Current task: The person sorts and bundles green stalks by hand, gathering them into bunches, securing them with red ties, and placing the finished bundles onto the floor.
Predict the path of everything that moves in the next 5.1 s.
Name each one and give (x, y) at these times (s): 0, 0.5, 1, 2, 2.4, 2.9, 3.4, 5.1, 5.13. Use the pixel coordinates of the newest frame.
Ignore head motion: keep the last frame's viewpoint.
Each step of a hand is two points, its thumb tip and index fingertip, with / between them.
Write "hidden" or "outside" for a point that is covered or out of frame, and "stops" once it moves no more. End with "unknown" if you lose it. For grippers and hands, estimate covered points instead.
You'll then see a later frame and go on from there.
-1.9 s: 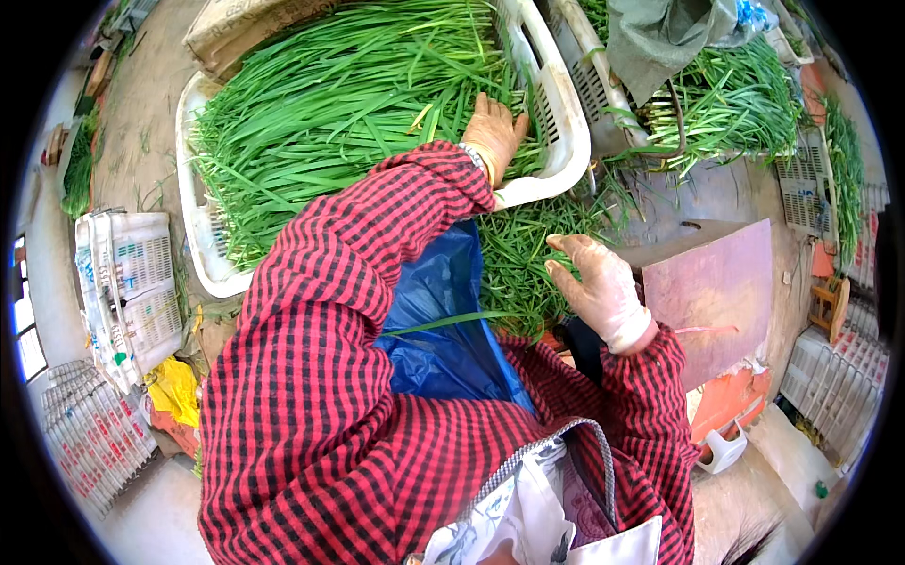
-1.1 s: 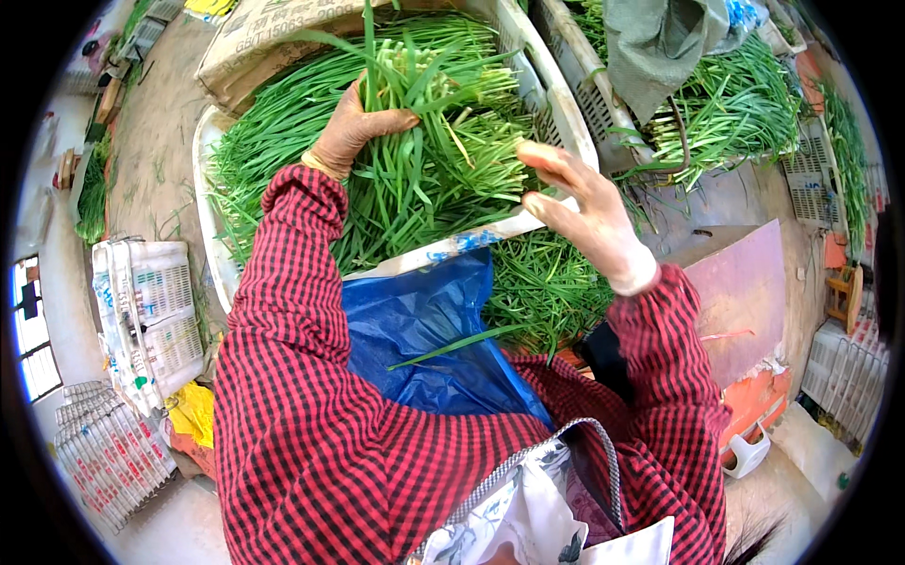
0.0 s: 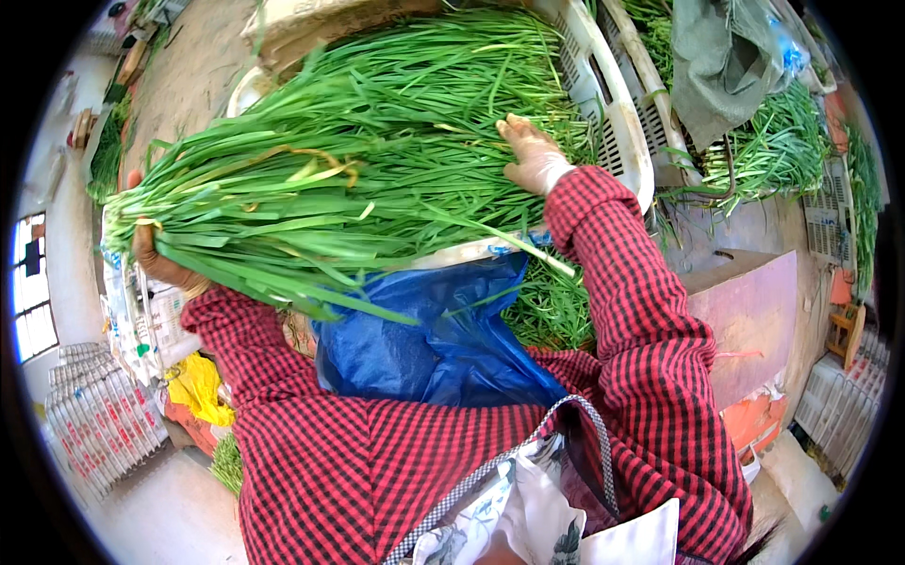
bunch of green chives: (276, 205) (614, 402) (651, 381) (653, 351) (651, 305) (604, 322) (644, 334) (454, 359) (458, 360)
right hand: (508, 164)/(506, 117) (544, 394)/(630, 231) (619, 418)/(708, 338) (624, 369)/(645, 348) (677, 334)/(690, 297) (599, 388)/(624, 364) (685, 348)/(661, 306) (605, 305)/(608, 285) (619, 302)/(617, 284)

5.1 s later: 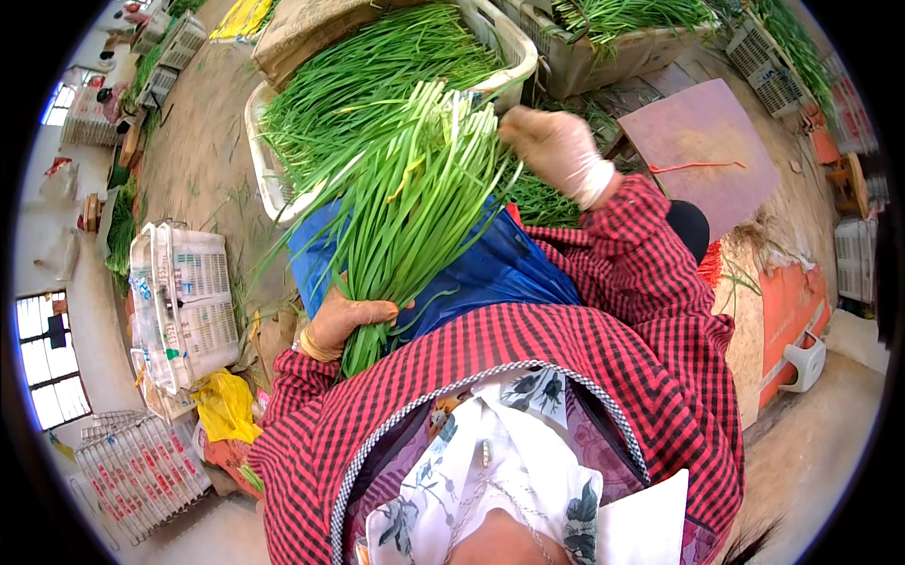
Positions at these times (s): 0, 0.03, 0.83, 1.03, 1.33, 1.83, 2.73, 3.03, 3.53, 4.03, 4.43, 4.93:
bunch of green chives: (403, 212) (407, 213) (419, 219) (421, 216) (425, 212) (424, 216) (431, 215) (423, 208) (429, 214) (427, 209) (430, 209) (423, 230)
right hand: (511, 128)/(509, 117) (521, 123)/(518, 116) (577, 121)/(587, 112) (491, 170)/(502, 141) (486, 134)/(488, 124) (546, 140)/(542, 118) (559, 133)/(564, 126) (480, 169)/(496, 145) (586, 124)/(591, 119) (491, 168)/(506, 157) (512, 137)/(520, 134) (440, 216)/(444, 111)

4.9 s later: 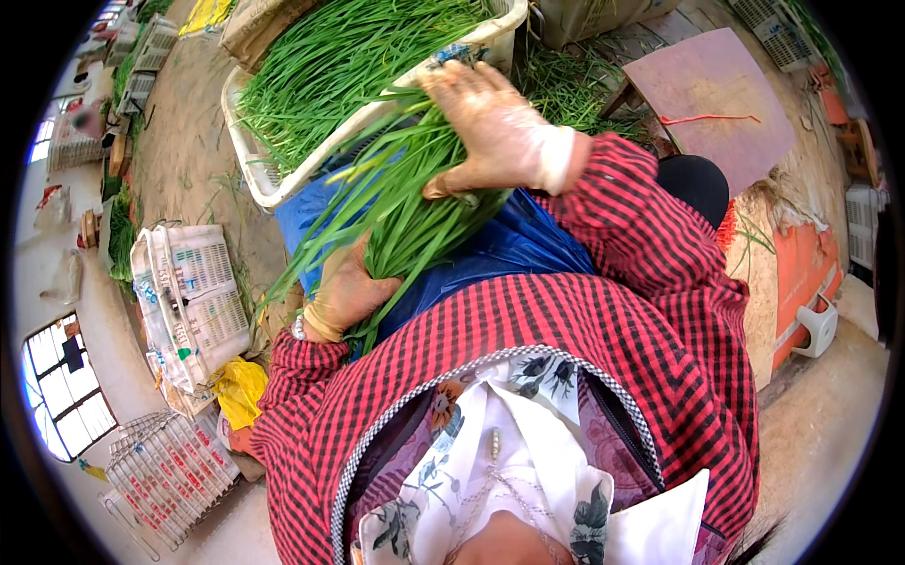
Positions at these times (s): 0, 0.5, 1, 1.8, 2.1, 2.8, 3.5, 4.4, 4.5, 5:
bunch of green chives: (417, 198) (452, 201) (420, 202) (416, 188) (415, 195) (421, 211) (398, 197) (414, 179) (406, 181) (399, 171)
left hand: (402, 272)/(396, 236) (401, 285)/(398, 236) (355, 263)/(366, 216) (331, 253)/(356, 201) (333, 249)/(356, 201) (336, 240)/(342, 204) (316, 244)/(310, 217) (374, 280)/(368, 242) (375, 280)/(365, 242) (379, 265)/(373, 236)
right hand: (431, 183)/(425, 69) (485, 51)/(480, 81) (460, 138)/(472, 60) (565, 92)/(572, 73) (477, 158)/(464, 145) (540, 186)/(542, 193) (490, 147)/(482, 147) (591, 63)/(588, 65) (577, 61)/(571, 54) (499, 130)/(498, 111)

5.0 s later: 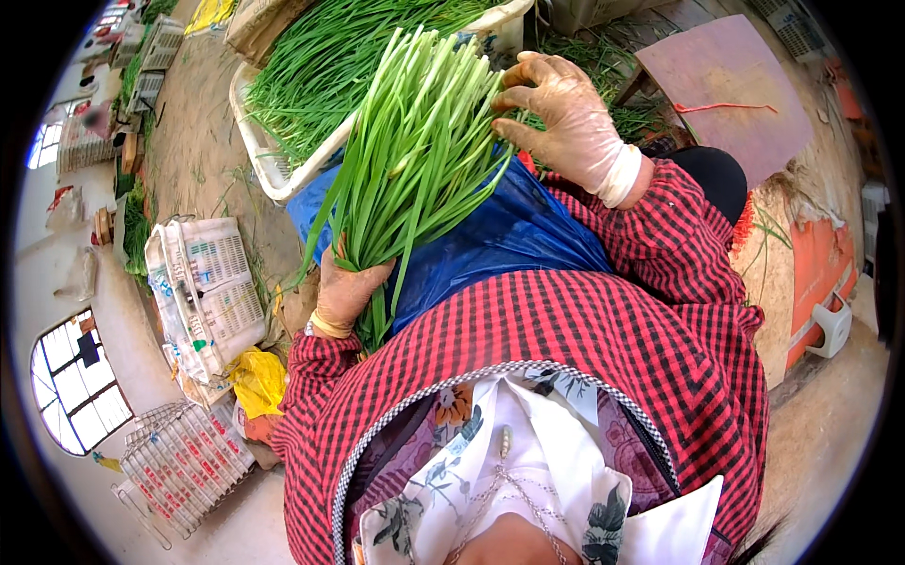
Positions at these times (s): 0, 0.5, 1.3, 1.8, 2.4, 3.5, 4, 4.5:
bunch of green chives: (407, 162) (407, 158) (420, 162) (420, 162) (436, 164) (435, 172) (445, 173) (439, 179)
left hand: (388, 257)/(382, 228) (391, 250)/(383, 222) (398, 255)/(388, 222) (396, 273)/(396, 234) (409, 276)/(408, 236) (430, 277)/(427, 228) (426, 270)/(418, 227) (438, 267)/(430, 225)
right hand: (506, 119)/(504, 100) (512, 113)/(515, 96) (533, 146)/(534, 155) (572, 87)/(564, 56) (547, 55)/(545, 48) (480, 125)/(485, 105) (651, 31)/(657, 36) (490, 135)/(492, 130)

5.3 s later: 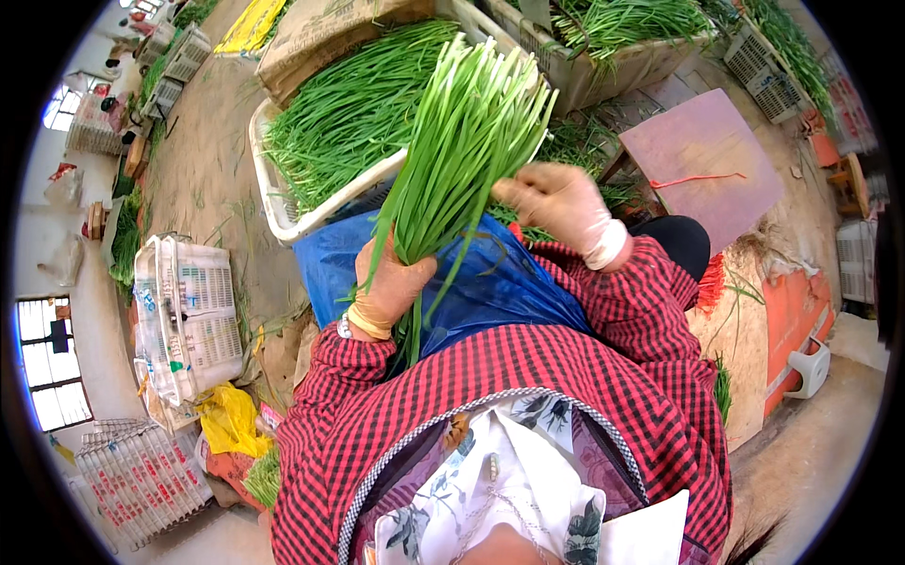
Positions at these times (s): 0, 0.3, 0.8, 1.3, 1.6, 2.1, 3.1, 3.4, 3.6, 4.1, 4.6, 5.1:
bunch of green chives: (452, 169) (472, 166) (503, 127) (658, 162) (567, 202) (528, 227) (489, 188) (412, 114) (410, 120) (415, 175) (500, 242) (750, 75)
left hand: (435, 253)/(421, 204) (449, 254)/(437, 202) (454, 202)/(440, 142) (492, 176)/(507, 174) (452, 120)/(491, 87) (463, 124)/(492, 79) (319, 68)/(330, 60) (241, 140)/(248, 136) (247, 140)/(255, 137) (280, 116)/(271, 90) (437, 167)/(462, 60) outside
right hand: (501, 193)/(506, 189) (513, 137)/(514, 129) (528, 177)/(493, 137) (676, 162)/(626, 142) (592, 243)/(553, 220) (624, 171)/(579, 119) (555, 177)/(527, 156) (617, 186)/(609, 180) (626, 122)/(612, 117) (576, 104)/(559, 83) (503, 108)/(488, 90) (562, 94)/outside

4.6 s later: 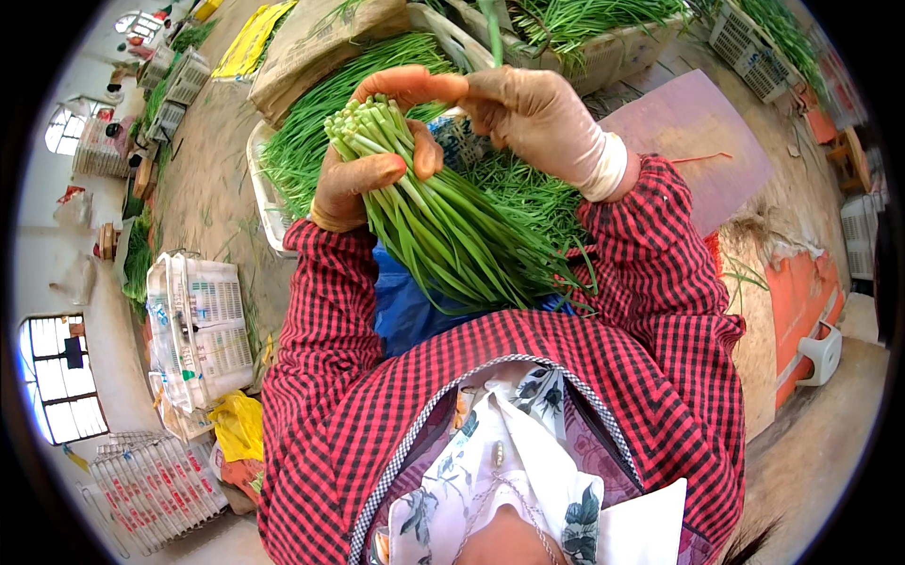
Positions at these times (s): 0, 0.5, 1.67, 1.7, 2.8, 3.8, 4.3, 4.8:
bunch of green chives: (445, 219) (640, 18) (684, 175) (686, 174) (679, 145) stops
bunch of green chives: hidden hidden hidden hidden (380, 75) (346, 63) (366, 70) (308, 73)
left hand: (397, 163)/(418, 70) outside (517, 119)/(512, 97) (493, 118)/(488, 97) (422, 77)/(404, 50) (361, 52)/(348, 47) (390, 74)/(360, 38) (309, 62)/(294, 56)
right hand: (466, 108)/(452, 94) (494, 86)/outside (675, 172)/(704, 142) (676, 172)/(706, 142) (449, 109)/(450, 100) (443, 102)/(441, 86) (352, 32)/(371, 25) (424, 56)/(426, 73)

